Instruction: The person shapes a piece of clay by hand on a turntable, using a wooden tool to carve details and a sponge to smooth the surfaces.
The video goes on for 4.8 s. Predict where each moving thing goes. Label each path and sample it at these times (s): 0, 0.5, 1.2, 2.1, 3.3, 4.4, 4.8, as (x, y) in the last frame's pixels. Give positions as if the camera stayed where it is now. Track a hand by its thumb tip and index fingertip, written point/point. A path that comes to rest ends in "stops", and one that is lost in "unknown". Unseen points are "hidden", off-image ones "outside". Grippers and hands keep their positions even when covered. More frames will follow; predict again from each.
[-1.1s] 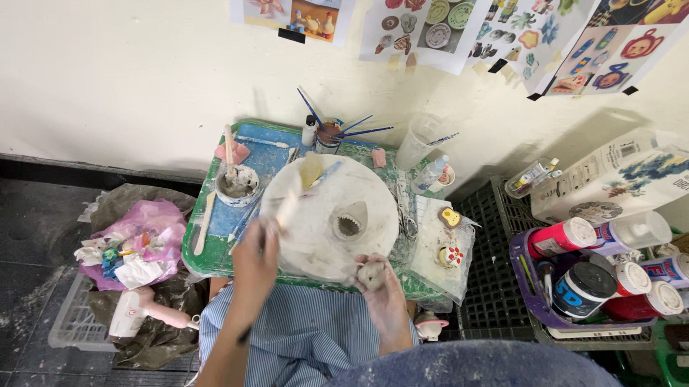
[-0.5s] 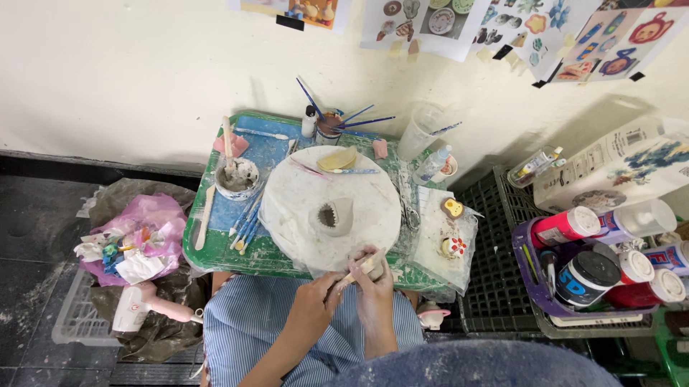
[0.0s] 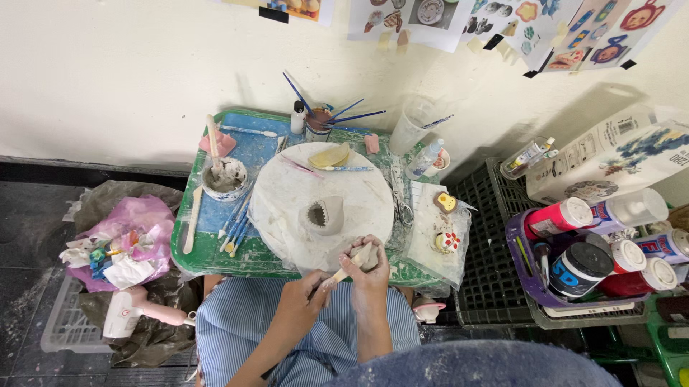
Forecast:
lump of gray clay: (366, 257) (394, 245) (372, 262) (406, 259) (348, 279) (368, 290) (336, 278)
flat wooden sculpting tool: (343, 272) (319, 280) (353, 269) hidden (260, 178) stops
left hand: (328, 282)/(334, 286) (315, 281)/(320, 277) (344, 290)/(339, 278) (257, 249)/(249, 245) (329, 293)/(331, 264) (365, 323)/(357, 301) (341, 294)/(331, 280)
right hand: (343, 257)/(362, 241) (419, 249)/(405, 230) (387, 260)/(378, 239) (432, 250)/(417, 240) (345, 284)/(352, 260) (407, 265)/(377, 273) (354, 279)/(344, 252)

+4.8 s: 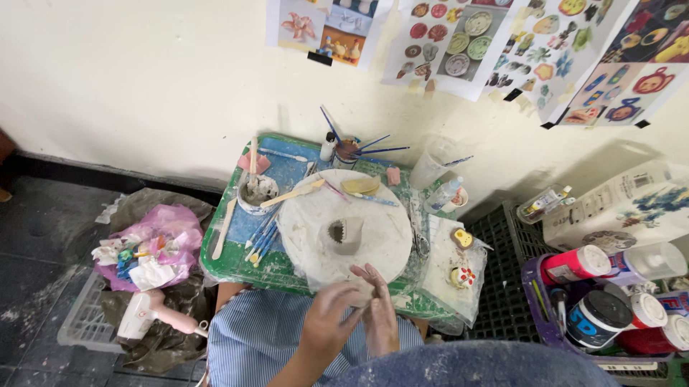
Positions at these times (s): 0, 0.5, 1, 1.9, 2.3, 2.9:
lump of gray clay: (362, 292) (407, 309) (390, 303) (367, 311) (373, 323) (369, 305)
left hand: (365, 309)/(358, 292) (358, 310)/(355, 295) (379, 327)/(375, 288) (360, 327)/(361, 293) (367, 334)/(364, 315) (368, 309)/(356, 303)
right hand: (378, 295)/(370, 270) (439, 297)/(417, 300) (401, 297)/(386, 287) (356, 322)/(361, 287) (377, 313)/(372, 288) (374, 309)/(384, 284)

